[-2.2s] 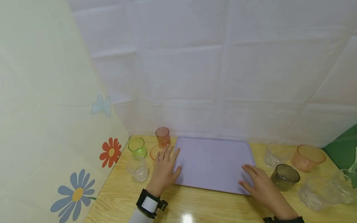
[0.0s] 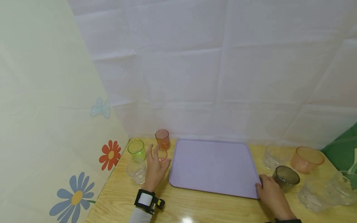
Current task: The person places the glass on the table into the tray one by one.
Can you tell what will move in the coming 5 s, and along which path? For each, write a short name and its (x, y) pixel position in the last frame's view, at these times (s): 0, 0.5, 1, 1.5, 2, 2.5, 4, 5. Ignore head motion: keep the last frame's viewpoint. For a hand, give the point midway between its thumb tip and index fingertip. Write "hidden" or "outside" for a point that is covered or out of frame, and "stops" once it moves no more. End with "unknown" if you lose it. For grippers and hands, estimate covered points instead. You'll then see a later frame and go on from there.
pink translucent glass: (161, 158) (161, 158) (164, 155) (174, 151) (179, 146) (180, 143) (182, 141) (183, 140)
left hand: (172, 153) (169, 154) (172, 151) (181, 148) (187, 142) (188, 139) (191, 138) (191, 137)

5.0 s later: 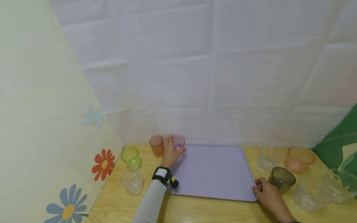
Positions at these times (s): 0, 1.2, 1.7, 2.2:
left hand: (186, 142) (183, 142) (181, 148) (174, 157)

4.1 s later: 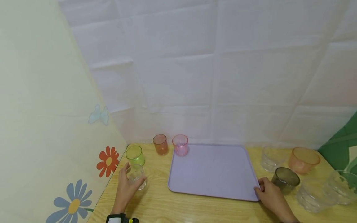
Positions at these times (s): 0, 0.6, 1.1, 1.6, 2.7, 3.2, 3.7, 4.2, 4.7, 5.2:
clear glass: (136, 177) (136, 177) (136, 177) (137, 176) (147, 167) (155, 162) (162, 159) (167, 159) (174, 159) (179, 160)
left hand: (144, 170) (143, 172) (144, 171) (145, 170) (155, 162) (164, 157) (171, 155) (177, 156) (184, 156) (189, 157)

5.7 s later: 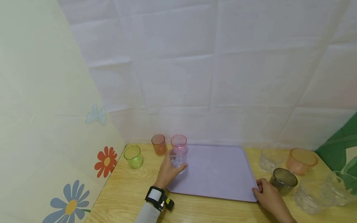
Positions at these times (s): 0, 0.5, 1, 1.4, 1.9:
left hand: (188, 157) (188, 156) (187, 155) (187, 155) (180, 151)

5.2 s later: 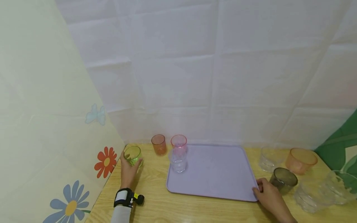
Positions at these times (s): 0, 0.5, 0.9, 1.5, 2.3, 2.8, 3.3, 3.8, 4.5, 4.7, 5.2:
green translucent glass: (133, 156) (133, 156) (135, 158) (139, 160) (148, 162) (155, 165) (162, 169) (167, 172) (173, 175) stops
left hand: (138, 155) (139, 155) (141, 157) (145, 159) (155, 162) (162, 164) (169, 167) (175, 171) (181, 174) stops

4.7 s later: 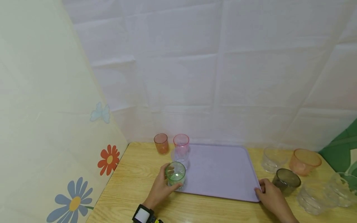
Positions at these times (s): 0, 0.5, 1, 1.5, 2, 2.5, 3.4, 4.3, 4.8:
left hand: (184, 174) (184, 174) (183, 173) (174, 165) (164, 156) (161, 150) (162, 146) (164, 142) (165, 141)

